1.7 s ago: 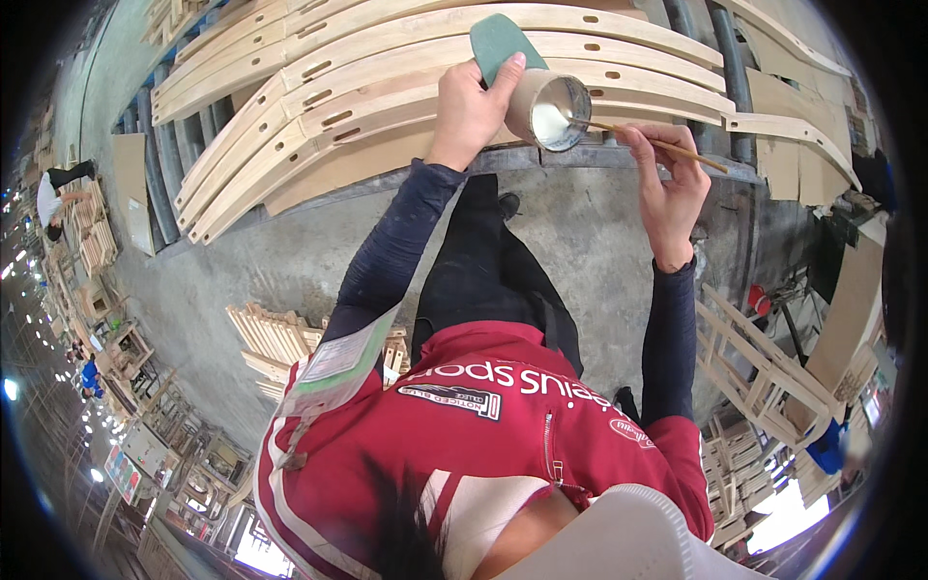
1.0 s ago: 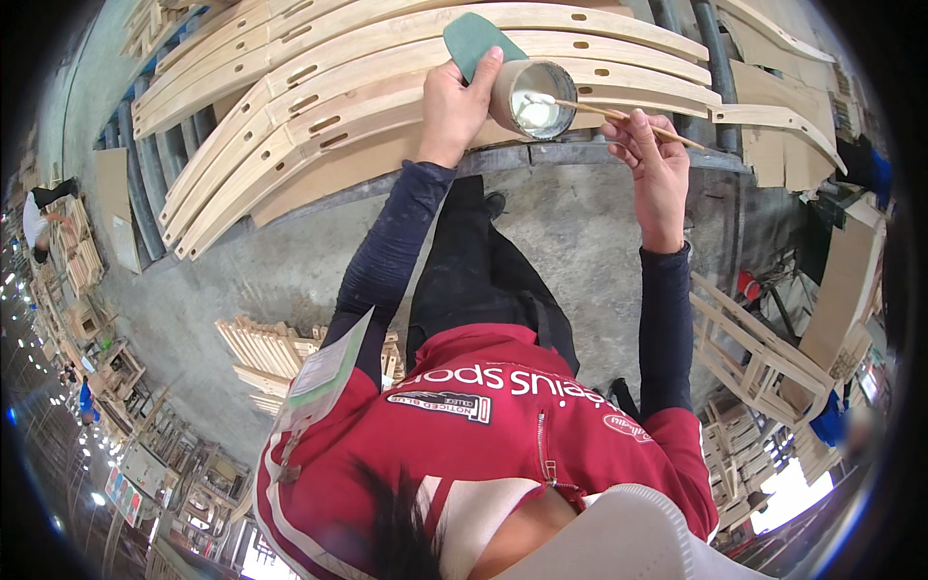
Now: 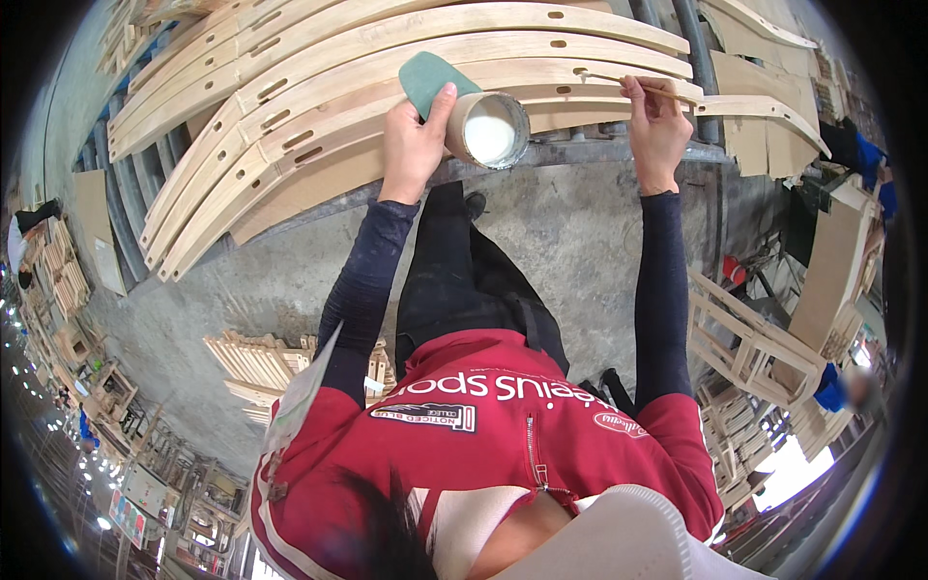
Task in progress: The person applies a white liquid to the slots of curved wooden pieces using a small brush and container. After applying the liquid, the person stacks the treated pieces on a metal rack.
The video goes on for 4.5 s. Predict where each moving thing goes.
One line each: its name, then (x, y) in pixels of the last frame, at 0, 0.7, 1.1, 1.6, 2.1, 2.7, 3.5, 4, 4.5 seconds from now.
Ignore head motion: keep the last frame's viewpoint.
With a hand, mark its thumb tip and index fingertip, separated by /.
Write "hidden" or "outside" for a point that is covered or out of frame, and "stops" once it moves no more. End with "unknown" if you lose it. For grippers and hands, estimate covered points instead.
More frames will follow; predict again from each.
small round container with green handle: (489, 130) (475, 132) (473, 138) (461, 143) (456, 140) (455, 77) (496, 41) (490, 52) (466, 75)
thin wooden brush: (642, 87) (644, 85) (658, 85) (617, 44) (612, 46) (624, 39) (588, 62) (616, 32) (614, 18)
left hand: (452, 87)/(454, 106) (435, 91)/(439, 109) (435, 97)/(439, 117) (423, 106)/(428, 125) (415, 103)/(423, 125) (408, 42)/(416, 64) outside/(459, 19) (449, 10)/(452, 27) (420, 36)/(429, 57)
right hand: (628, 79)/(637, 81) (635, 76)/(639, 78) (658, 74)/(655, 77) (608, 39)/(613, 41) (596, 43)/(601, 44) (624, 45)/(625, 37) (604, 60)/(597, 58) (639, 33)/(629, 33) (600, 14)/(611, 18)

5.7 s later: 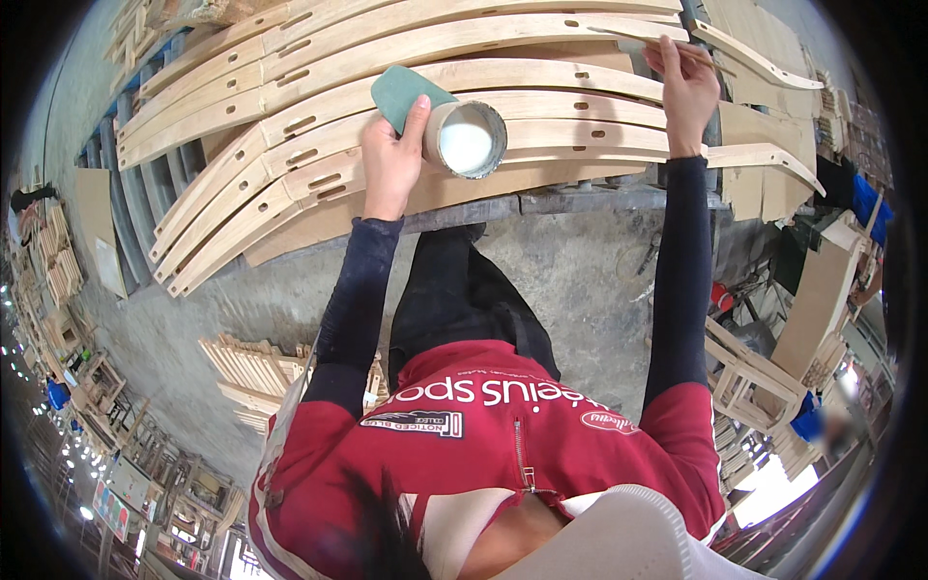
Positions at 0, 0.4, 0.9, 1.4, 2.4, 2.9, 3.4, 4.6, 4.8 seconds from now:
small round container with green handle: (465, 139) (457, 130) (464, 102) (479, 47) (513, 6) (480, 13) (465, 18) (446, 36) (444, 37)
thin wooden brush: (661, 46) (621, 18) (615, 17) (646, 21) (599, 18) outside outside outside outside
left hand: (423, 97)/(429, 115) (413, 88)/(423, 104) (423, 59)/(431, 81) (437, 6)/(440, 33) outside outside outside/(429, 4) outside/(411, 23) outside/(409, 26)
right hand: (665, 41)/(663, 43) (613, 11)/(618, 17) (601, 11)/(612, 16) (640, 17)/(638, 17) (626, 14)/(615, 15) outside outside outside outside

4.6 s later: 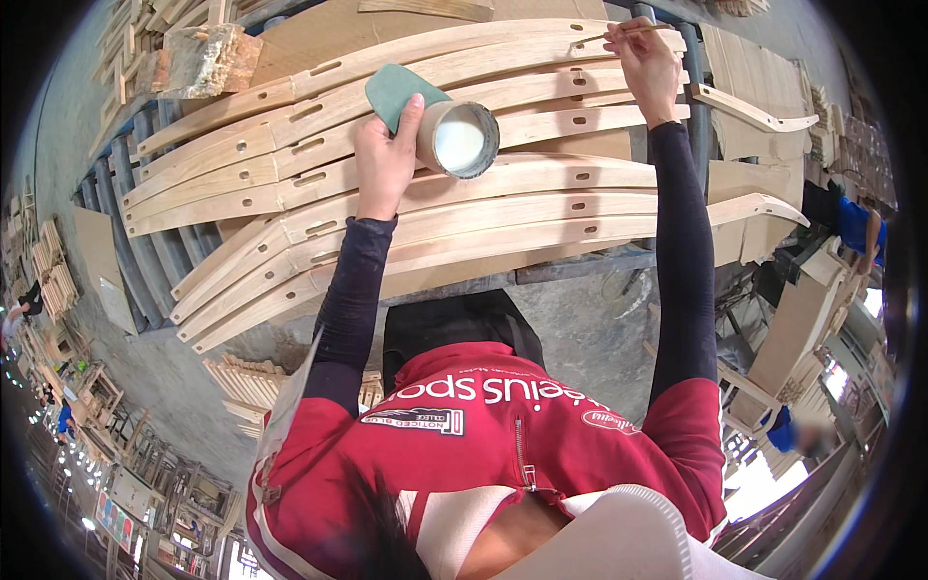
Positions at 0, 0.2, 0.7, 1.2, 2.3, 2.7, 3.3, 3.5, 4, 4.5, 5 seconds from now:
small round container with green handle: (458, 139) (456, 140) (456, 144) (477, 167) (471, 319) (367, 291) (192, 127) (201, 59) (228, 22) (232, 14) (163, 74)
thin wooden brush: (622, 33) (621, 37) (616, 29) (666, 191) (540, 405) (480, 379) (508, 197) (464, 107) (375, 4) (408, 10) hidden
left hand: (418, 95)/(423, 117) (416, 96)/(421, 118) (413, 104)/(419, 124) (435, 138)/(442, 145) (427, 333)/(429, 316) (311, 305)/(327, 296) (155, 153)/(176, 146) (157, 86)/(164, 82) (187, 23)/(167, 15) (173, 5)/outside (214, 281)/(188, 247)
right hand: (613, 29)/(618, 32) (611, 31)/(617, 34) (612, 25)/(616, 27) (641, 180)/(639, 170) (570, 405)/(557, 419) (512, 385)/(497, 395) (554, 265)/(554, 212) (519, 142)/(489, 116) outside/(376, 9) outside (453, 37)/(423, 42)

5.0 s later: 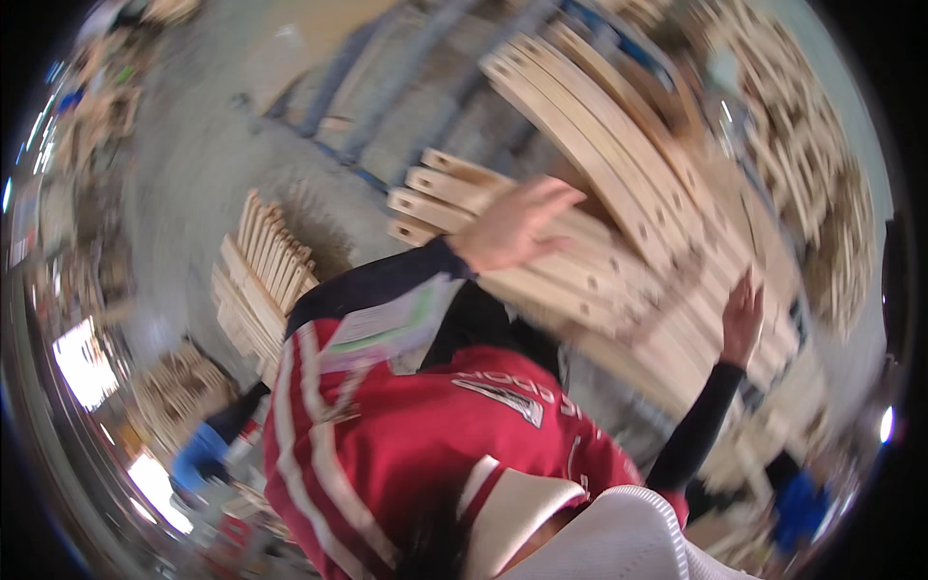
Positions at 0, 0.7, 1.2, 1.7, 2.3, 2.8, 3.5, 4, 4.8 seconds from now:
bundle of three curved slotted wooden pieces: (645, 326) (645, 326) (654, 327) (645, 351) (603, 409) (638, 436) (705, 443) (726, 444) (729, 452)
left hand: (572, 242)/(582, 189) (485, 257)/(543, 202) (477, 229)/(528, 181) (436, 301)/(475, 247) (434, 412)/(455, 386) (511, 406)/(563, 387) (630, 450)/(676, 428) (689, 462)/(721, 443) (719, 527)/(726, 524)
right hand: (762, 290)/(747, 267) (658, 438)/(658, 425) (615, 393)/(614, 389) (633, 346)/(627, 318) (624, 396)/(628, 388) (640, 444)/(649, 439) (703, 463)/(713, 447) (729, 461)/(732, 445) (745, 506)/(743, 503)

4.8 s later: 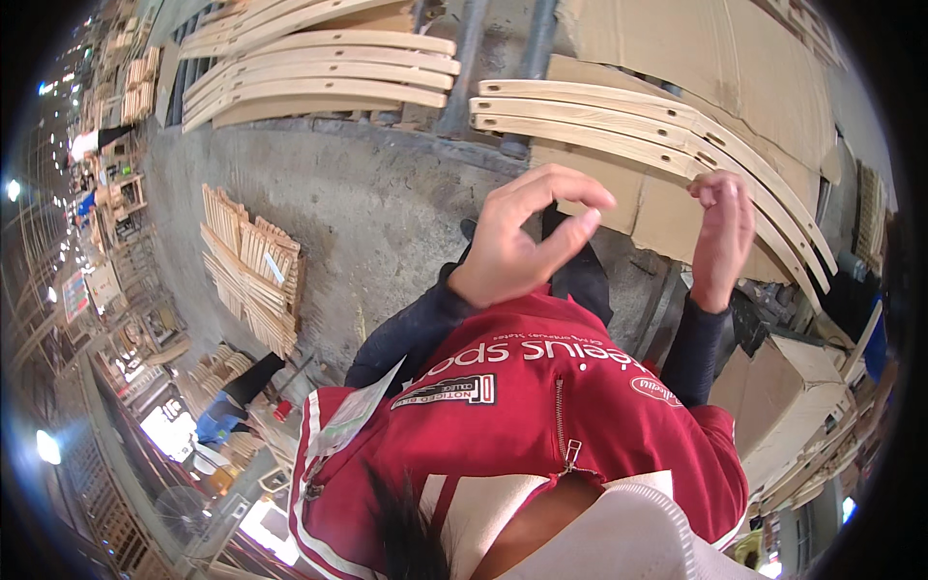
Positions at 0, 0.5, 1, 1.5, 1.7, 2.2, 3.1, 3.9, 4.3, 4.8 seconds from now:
bundle of three curved slotted wooden pieces: (268, 22) (268, 22) (268, 22) (268, 22) (268, 22) (268, 22) (297, 17) (291, 28) (283, 76) (327, 118)
left hand: (586, 225)/(600, 201) (238, 540)/(227, 551) (213, 502)/(205, 508) (131, 434)/(120, 433) (101, 371)/(89, 363) (178, 92)/(174, 80) (229, 43)/(235, 11) (211, 76)/(215, 41) (191, 150)/(183, 113) (242, 220)/(228, 180)
right hand: (728, 194)/(710, 183) (299, 548)/(295, 542) (226, 485)/(232, 494) (118, 362)/(120, 386) (82, 296)/(80, 325) (116, 112)/(118, 142) (292, 81)/(290, 66) (324, 94)/(315, 87) (304, 69)/(293, 63) (349, 134)/(337, 125)

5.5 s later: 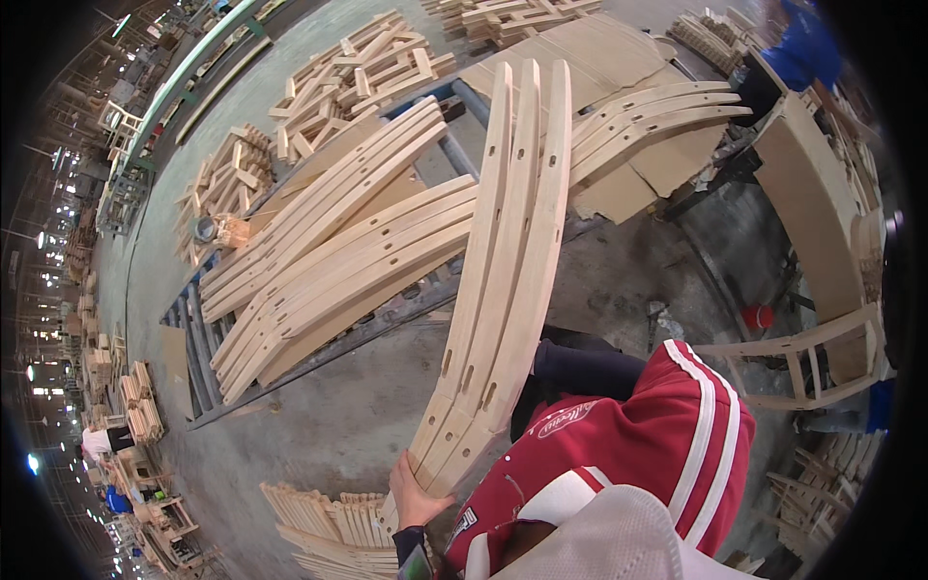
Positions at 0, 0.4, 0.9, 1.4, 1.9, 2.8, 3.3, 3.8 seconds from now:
bundle of three curved slotted wooden pieces: (486, 341) (531, 253) (581, 100) (572, 99) (563, 85) (563, 85) (563, 85) hidden
left hand: (451, 493)/(403, 450) (482, 424)/(433, 368) (526, 159)/(505, 106) (523, 150)/(504, 112) (513, 207)/(525, 202) (407, 472)/(430, 432) (304, 458)/(315, 436) (268, 402)/(274, 389)
right hand: (501, 318)/(481, 328) (543, 254)/(520, 264) (613, 109)/(590, 103) (645, 97)/(625, 98) (525, 155)/(545, 168) (455, 486)/(440, 472) (324, 480)/(358, 473) (276, 399)/(291, 401)

